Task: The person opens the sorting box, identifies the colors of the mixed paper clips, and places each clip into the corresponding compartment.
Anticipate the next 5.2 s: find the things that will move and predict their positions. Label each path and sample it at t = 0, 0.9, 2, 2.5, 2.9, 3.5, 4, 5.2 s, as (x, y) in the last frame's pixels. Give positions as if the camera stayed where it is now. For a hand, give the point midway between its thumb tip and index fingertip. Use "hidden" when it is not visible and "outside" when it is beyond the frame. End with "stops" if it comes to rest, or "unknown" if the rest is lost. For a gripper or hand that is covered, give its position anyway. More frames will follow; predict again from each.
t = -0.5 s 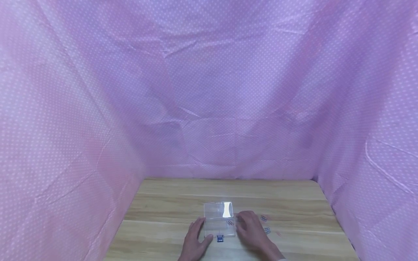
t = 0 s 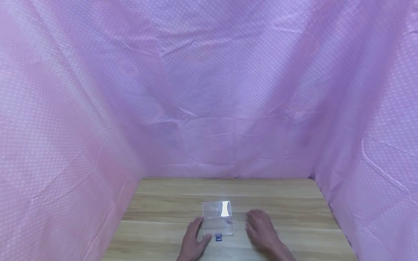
right hand: (247, 222) (263, 220) (266, 215) (265, 217) (265, 219) (266, 220) (267, 218) (263, 220)

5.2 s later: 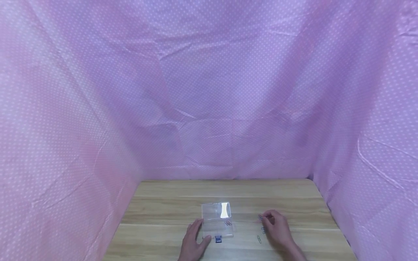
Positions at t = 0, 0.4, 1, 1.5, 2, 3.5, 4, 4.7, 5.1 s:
pink paper clip: (262, 217) (253, 219) (241, 222) (233, 224) (229, 227) hidden (228, 234) stops
right hand: (262, 220) (253, 223) (239, 227) (232, 229) (227, 232) (224, 228) (233, 226) (251, 230) (261, 231)

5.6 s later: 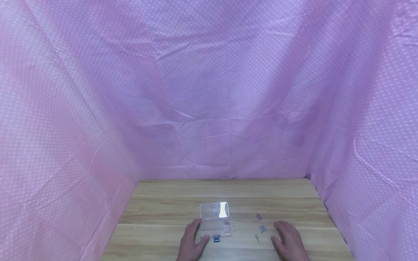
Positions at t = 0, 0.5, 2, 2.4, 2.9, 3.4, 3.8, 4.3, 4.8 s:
pink paper clip: (274, 231) (274, 231) (273, 230) (272, 229) (266, 229) (256, 229) (249, 230) (240, 229) (231, 229)
right hand: (273, 233) (272, 235) (274, 233) (273, 232) (267, 232) (255, 234) (249, 234) (239, 234) (229, 233)

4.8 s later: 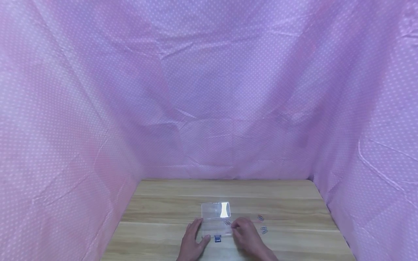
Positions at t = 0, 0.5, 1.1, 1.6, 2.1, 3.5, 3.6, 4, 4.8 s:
right hand: (231, 233) (226, 233) (224, 232) (223, 231) (231, 230) (261, 232) stops

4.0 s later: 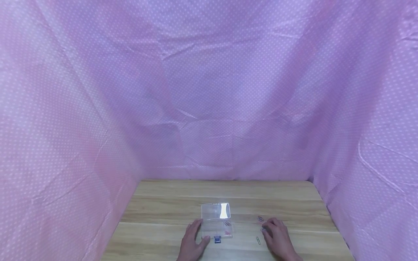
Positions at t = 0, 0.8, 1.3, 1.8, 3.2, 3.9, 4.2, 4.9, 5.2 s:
blue paper clip: (263, 229) (263, 229) (264, 227) (261, 226) (232, 220) (222, 221) (220, 222) (219, 224) (219, 226)
right hand: (261, 233) (263, 233) (264, 231) (262, 228) (233, 225) (221, 226) (219, 227) stops

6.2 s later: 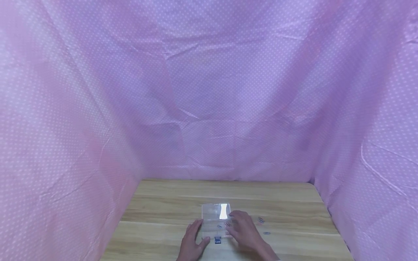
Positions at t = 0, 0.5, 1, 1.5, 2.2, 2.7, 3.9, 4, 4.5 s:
blue paper clip: (267, 233) (267, 233) (267, 233) (267, 233) (267, 233) (266, 231) (265, 229) (264, 228) (255, 226)
right hand: (226, 224) (242, 225) (255, 228) (264, 234) (265, 236) (266, 235) (266, 232) (264, 232) (255, 230)

